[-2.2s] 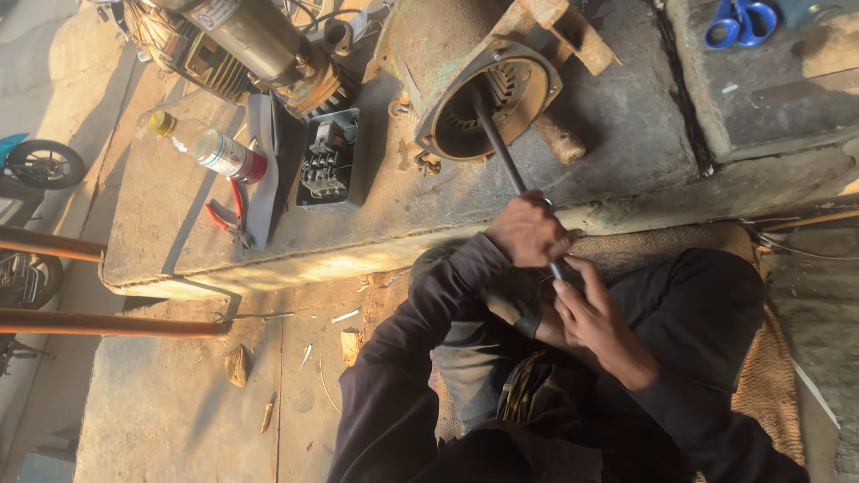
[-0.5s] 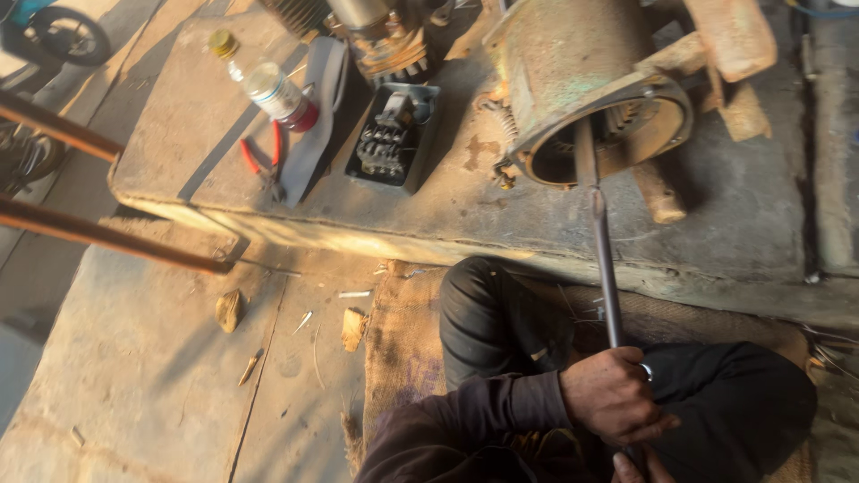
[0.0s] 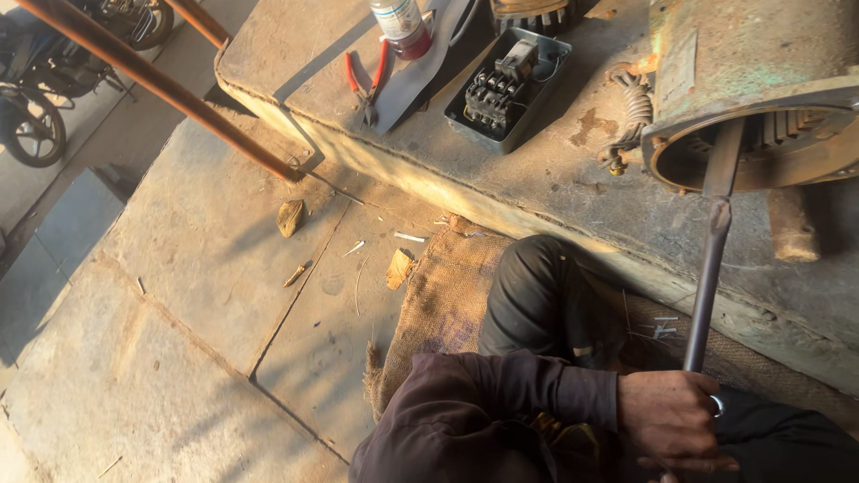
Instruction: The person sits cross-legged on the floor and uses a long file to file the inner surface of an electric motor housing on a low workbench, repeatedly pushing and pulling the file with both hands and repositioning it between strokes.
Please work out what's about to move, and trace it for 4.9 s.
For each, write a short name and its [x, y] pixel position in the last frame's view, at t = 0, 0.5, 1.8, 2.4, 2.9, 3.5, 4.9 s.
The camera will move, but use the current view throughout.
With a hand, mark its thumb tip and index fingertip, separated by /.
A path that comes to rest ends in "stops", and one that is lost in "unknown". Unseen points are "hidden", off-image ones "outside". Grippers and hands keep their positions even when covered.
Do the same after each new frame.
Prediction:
long metal file: [699, 329] [695, 347] [725, 336] [706, 300] [708, 298] [717, 296] [704, 308]
left hand: [709, 466]/[691, 445] [714, 476]/[680, 445] [783, 436]/[735, 409] [752, 389]/[698, 367] [756, 388]/[699, 368] [762, 383]/[701, 360] [740, 379]/[684, 352]

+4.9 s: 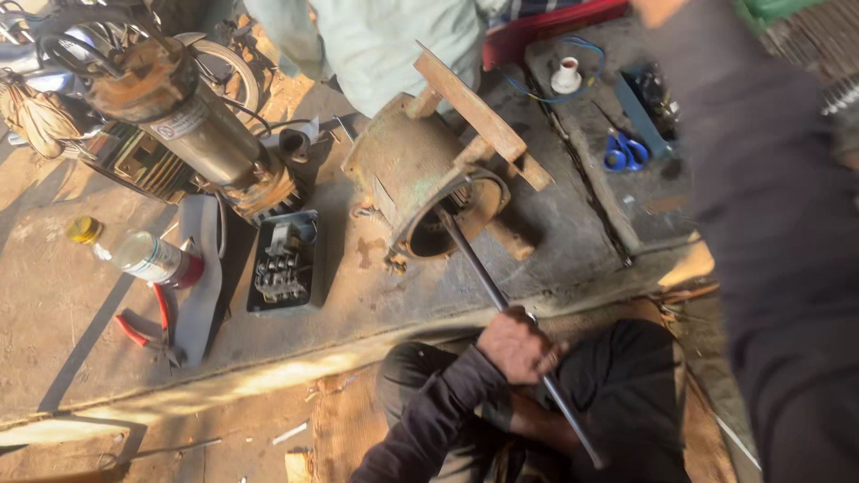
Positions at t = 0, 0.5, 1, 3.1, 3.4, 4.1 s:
long metal file: [511, 322] [503, 310] [505, 326] [525, 291] [513, 302] [503, 316]
left hand: [561, 351]/[527, 359] [546, 342]/[520, 344] [556, 366]/[530, 366] [534, 389]/[522, 372] [527, 392]/[516, 381] [493, 390]/[477, 371]

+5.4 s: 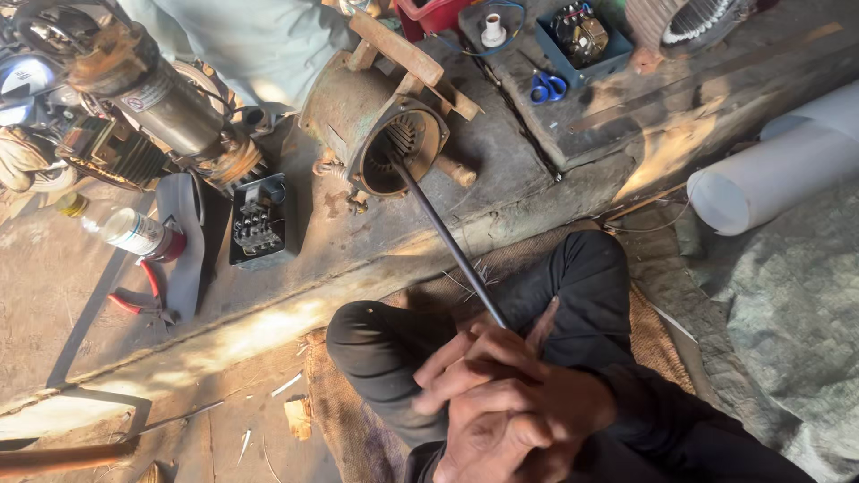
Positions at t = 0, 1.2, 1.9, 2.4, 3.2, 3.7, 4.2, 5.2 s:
right hand: [506, 430]/[479, 415] [331, 71]/[321, 54] [358, 91]/[360, 42] [361, 58]/[335, 50] [476, 111]/[475, 87] [562, 232]/[569, 222] [563, 235]/[569, 226] [566, 239]/[575, 231]

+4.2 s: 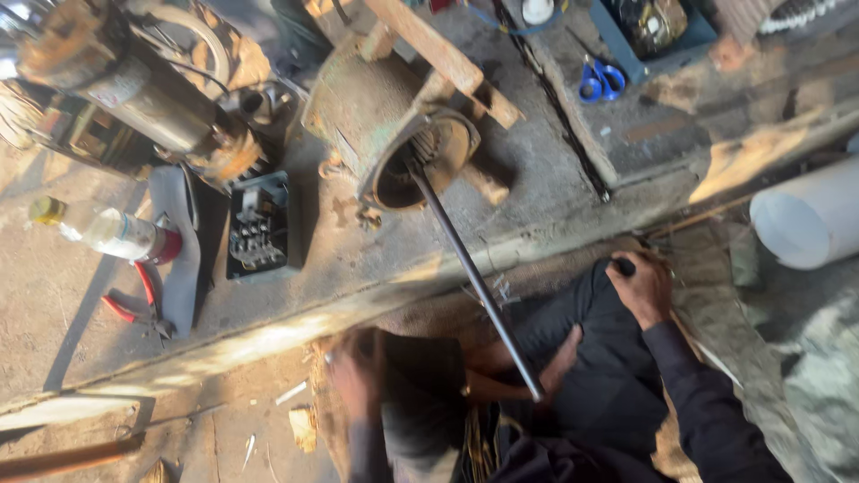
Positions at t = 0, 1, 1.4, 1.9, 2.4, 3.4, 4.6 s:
long metal file: [470, 268] [470, 268] [470, 268] [507, 272] [505, 259] [483, 244] [522, 302]
left hand: [383, 334]/[373, 330] [529, 455]/[537, 473] [468, 340]/[469, 356] [533, 276]/[506, 266] [537, 260]/[515, 265] [507, 237]/[487, 248] [557, 295]/[537, 308]
right hand: [605, 259]/[613, 248] [606, 262]/[618, 252] [563, 303]/[533, 301] [566, 332]/[541, 340] [551, 317]/[529, 282] [522, 300]/[502, 268] [584, 369]/[555, 333]

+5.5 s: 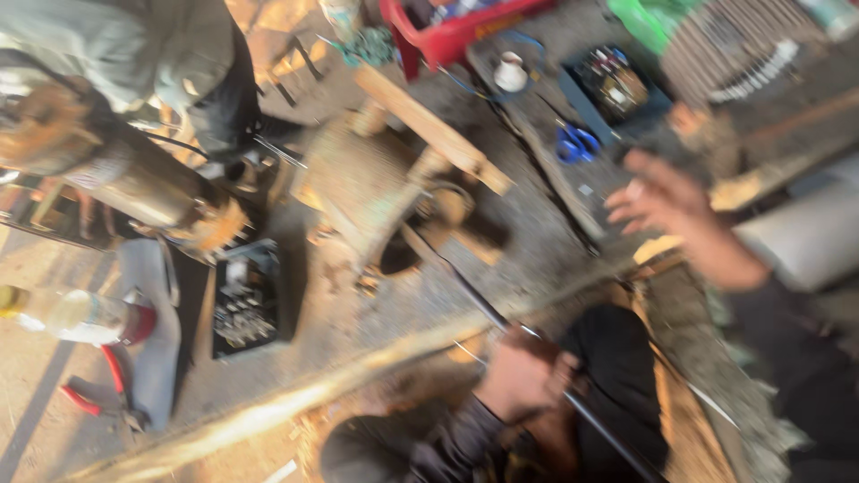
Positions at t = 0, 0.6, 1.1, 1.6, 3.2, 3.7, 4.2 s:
long metal file: [530, 353] [560, 361] [525, 320] [511, 334] [496, 349] [506, 346] [509, 350]
left hand: [571, 359]/[549, 370] [598, 385]/[586, 386] [577, 364]/[566, 362] [570, 369]/[542, 378] [544, 374]/[526, 381] [543, 373]/[528, 380] [555, 386]/[533, 393]
right hand: [634, 193]/[626, 164] [553, 30]/outside unknown

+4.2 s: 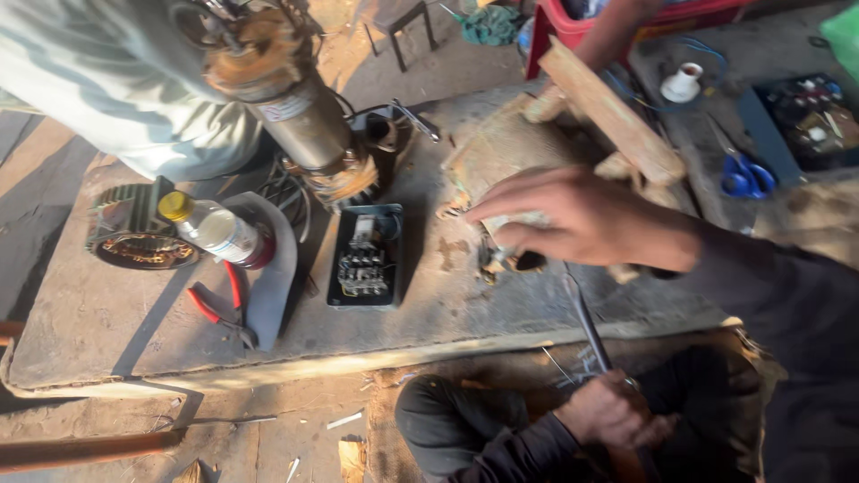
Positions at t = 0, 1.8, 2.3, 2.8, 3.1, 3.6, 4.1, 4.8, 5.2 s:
long metal file: [607, 373] [563, 355] [585, 387] [593, 391] [584, 391] [573, 384] [581, 369] [569, 365] [577, 368]
rusty green motor housing: [530, 168] [536, 172] [524, 173] [511, 174] [514, 184] [530, 175] [552, 167] [550, 169] [570, 161]
left hand: [653, 425]/[624, 423] [684, 101]/[645, 102] unknown
right hand: [513, 233]/[487, 204] [567, 394]/[549, 403] [593, 412]/[590, 441] [601, 410]/[604, 446] [591, 411]/[597, 444] [584, 407]/[590, 440] [593, 396]/[585, 421] [595, 429]/[578, 450] unknown

